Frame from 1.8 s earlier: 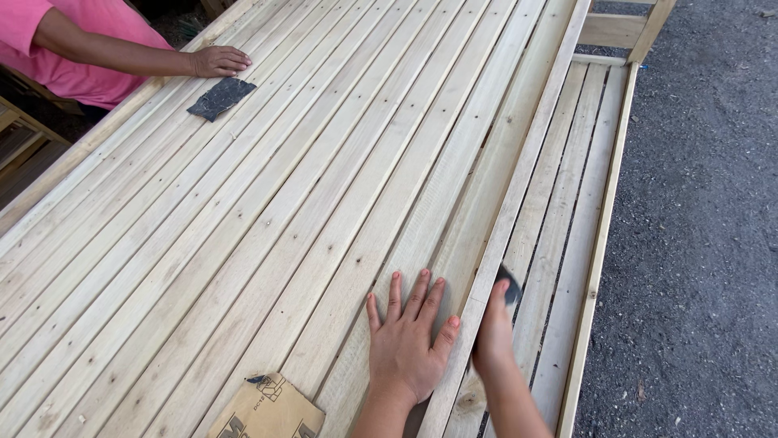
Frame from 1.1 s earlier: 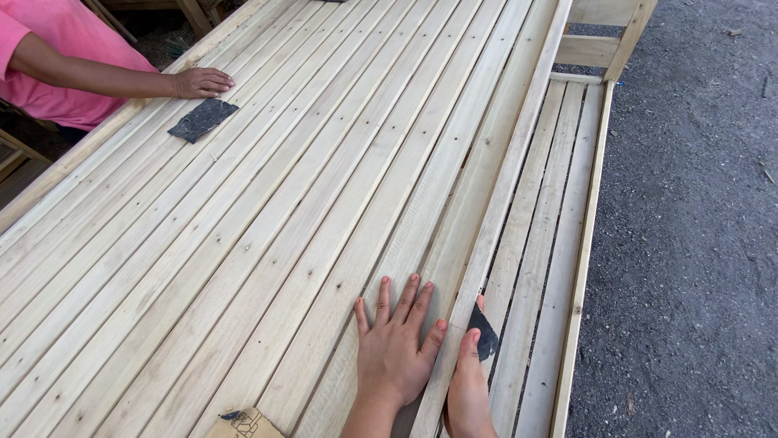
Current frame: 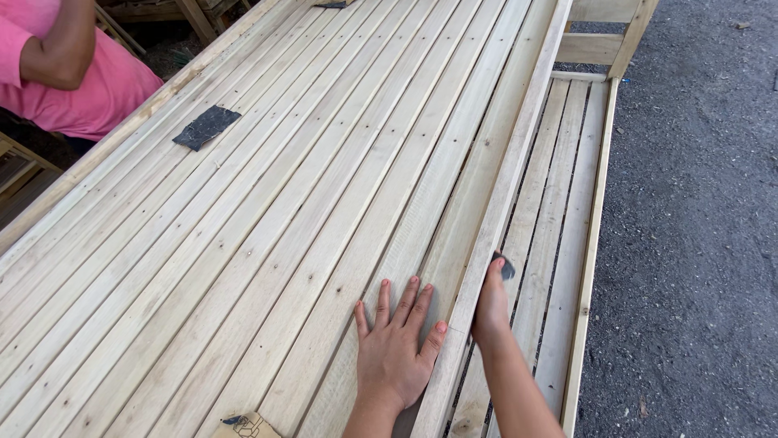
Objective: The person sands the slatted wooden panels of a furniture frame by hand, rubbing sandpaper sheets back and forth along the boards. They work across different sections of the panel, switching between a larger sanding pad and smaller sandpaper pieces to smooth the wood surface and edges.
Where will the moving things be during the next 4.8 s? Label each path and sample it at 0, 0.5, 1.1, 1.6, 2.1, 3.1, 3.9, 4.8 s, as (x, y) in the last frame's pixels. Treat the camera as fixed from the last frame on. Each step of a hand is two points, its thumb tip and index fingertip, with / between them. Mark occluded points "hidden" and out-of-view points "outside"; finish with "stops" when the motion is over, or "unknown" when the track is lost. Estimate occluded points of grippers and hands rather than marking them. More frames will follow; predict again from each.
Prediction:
folded sandpaper sheet with black grit and tan backing: (503, 266) (507, 265) (485, 313) (457, 389) (454, 397) (465, 380) (480, 330) (503, 258)
left hand: (445, 322)/(427, 284) (447, 322)/(429, 282) (432, 341)/(418, 303) (413, 390)/(400, 346) (411, 393)/(398, 351) (423, 385)/(408, 341) (429, 377)/(414, 331) (439, 351)/(423, 311)
right hand: (499, 259)/(467, 253) (499, 258)/(472, 249) (471, 310)/(440, 298) (462, 364)/(446, 337) (456, 365)/(452, 338) (462, 356)/(456, 331) (473, 335)/(467, 306) (492, 259)/(478, 243)

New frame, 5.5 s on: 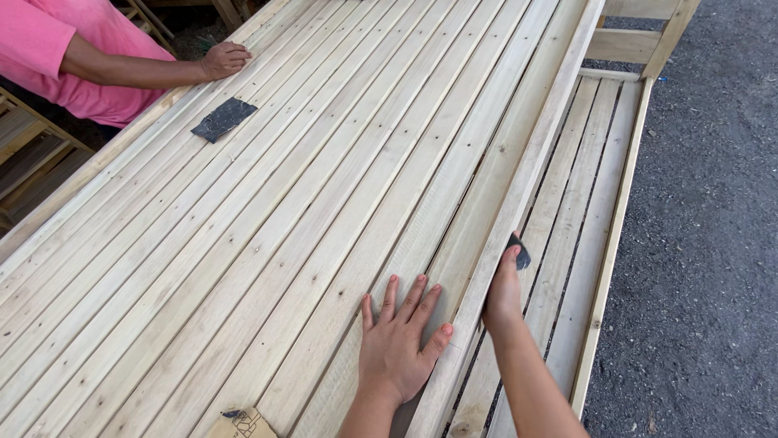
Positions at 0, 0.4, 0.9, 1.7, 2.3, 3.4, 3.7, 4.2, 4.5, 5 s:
folded sandpaper sheet with black grit and tan backing: (519, 253) (511, 283) (499, 312) outside (463, 413) (473, 379) outside (465, 410) (488, 359) (473, 395)
left hand: (452, 325)/(436, 287) (451, 323)/(435, 285) (452, 347)/(444, 307) outside outside outside/(407, 411) outside/(405, 415) outside/(411, 405) outside/(417, 399) outside/(415, 399)
right hand: (513, 252)/(500, 233) (501, 271)/(477, 257) (492, 303)/(471, 283) outside/(440, 420) (453, 413)/(451, 376) (466, 377)/(451, 346) outside/(441, 409) (460, 401)/(448, 371) (481, 351)/(452, 330) (465, 389)/(463, 360)

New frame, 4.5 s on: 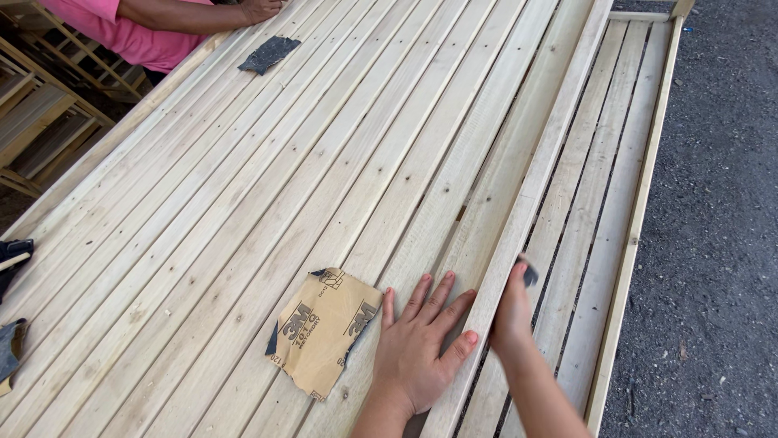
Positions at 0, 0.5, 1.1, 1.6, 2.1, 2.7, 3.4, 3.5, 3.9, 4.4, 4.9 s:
folded sandpaper sheet with black grit and tan backing: (529, 274) (515, 306) (522, 289) (515, 317) (493, 360) (455, 402) (490, 367) (518, 291) (469, 412) (501, 330) (559, 168)
left hand: (478, 332)/(471, 290) (475, 334)/(469, 290) (477, 335)/(471, 295) (478, 336)/(473, 294) (470, 321)/(468, 287) (438, 354)/(435, 314) (443, 352)/(440, 313) (443, 353)/(440, 312) (446, 338)/(443, 299) (462, 306)/(465, 273) (459, 308)/(464, 275)
right hand: (523, 263)/(491, 253) (509, 298)/(503, 280) (517, 283)/(504, 266) (512, 303)/(506, 282) (497, 354)/(501, 308) (449, 383)/(471, 331) (477, 359)/(493, 317) (509, 283)/(515, 253) (470, 405)/(482, 341) (492, 320)/(507, 276) (557, 160)/(540, 143)

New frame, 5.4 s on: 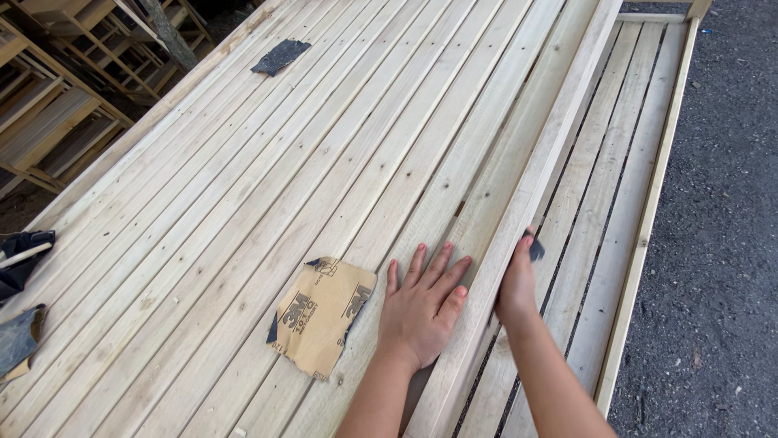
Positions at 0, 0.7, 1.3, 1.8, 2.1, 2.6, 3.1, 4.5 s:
folded sandpaper sheet with black grit and tan backing: (535, 248) (516, 290) (520, 340) (522, 336) (478, 414) (482, 437) outside outside
left hand: (463, 289)/(466, 259) (435, 368)/(444, 331) (397, 408)/(389, 362) (378, 412)/(379, 369) (372, 403)/(363, 361) (382, 396)/(374, 354) (406, 396)/(405, 351) (430, 421)/(440, 365)
right hand: (526, 239)/(499, 227) (504, 289)/(479, 274) (437, 320)/(463, 275) (433, 317)/(463, 276) (394, 418)/(416, 364) (402, 427)/(426, 369) outside/(438, 394) outside

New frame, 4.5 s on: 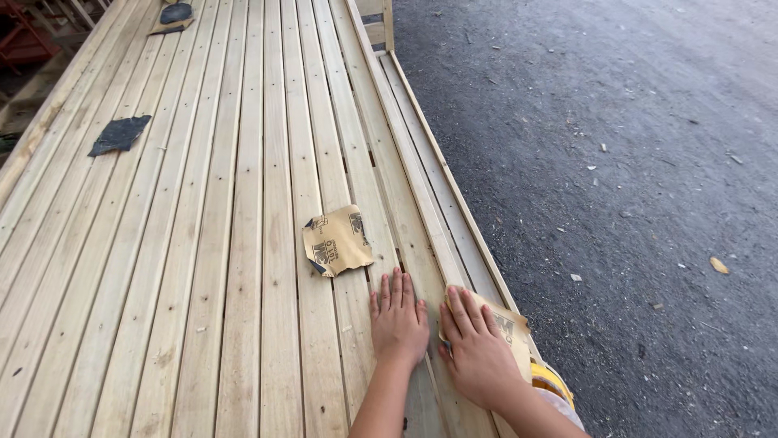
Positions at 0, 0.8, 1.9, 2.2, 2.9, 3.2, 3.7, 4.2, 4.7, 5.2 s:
folded sandpaper sheet with black grit and tan backing: (503, 331) (447, 256) (451, 266) (506, 351) (501, 303) (505, 321) (469, 251) (472, 256) (502, 343) (468, 268)
left hand: (421, 298)/(403, 270) (420, 324)/(409, 294) (419, 327)/(405, 296) (419, 328)/(407, 297) (429, 350)/(415, 315) (430, 344)/(413, 310) (427, 342)/(407, 306) (421, 334)/(398, 304) stops
right hand: (442, 340)/(445, 298) (430, 291)/(434, 253) (442, 303)/(445, 260) (460, 380)/(451, 337) (447, 326)/(451, 287) (448, 345)/(449, 302) (429, 274)/(433, 239) (432, 279)/(434, 245) (472, 388)/(464, 339) (443, 304)/(444, 272)

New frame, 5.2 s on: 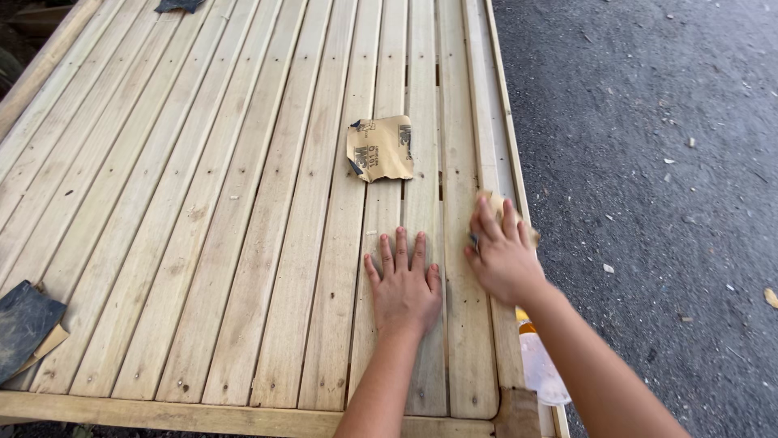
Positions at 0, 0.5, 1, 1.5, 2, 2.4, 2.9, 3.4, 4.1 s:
folded sandpaper sheet with black grit and tan backing: (504, 219) (517, 242) (518, 259) (511, 262) (493, 229) (491, 229) (497, 284) (492, 264) (471, 118)
right hand: (468, 246)/(477, 217) (475, 272)/(482, 240) (477, 290)/(485, 252) (475, 298)/(484, 257) (471, 266)/(483, 230) (469, 259)/(481, 224) (478, 329)/(484, 290) (477, 307)/(481, 267) (452, 139)/(459, 114)

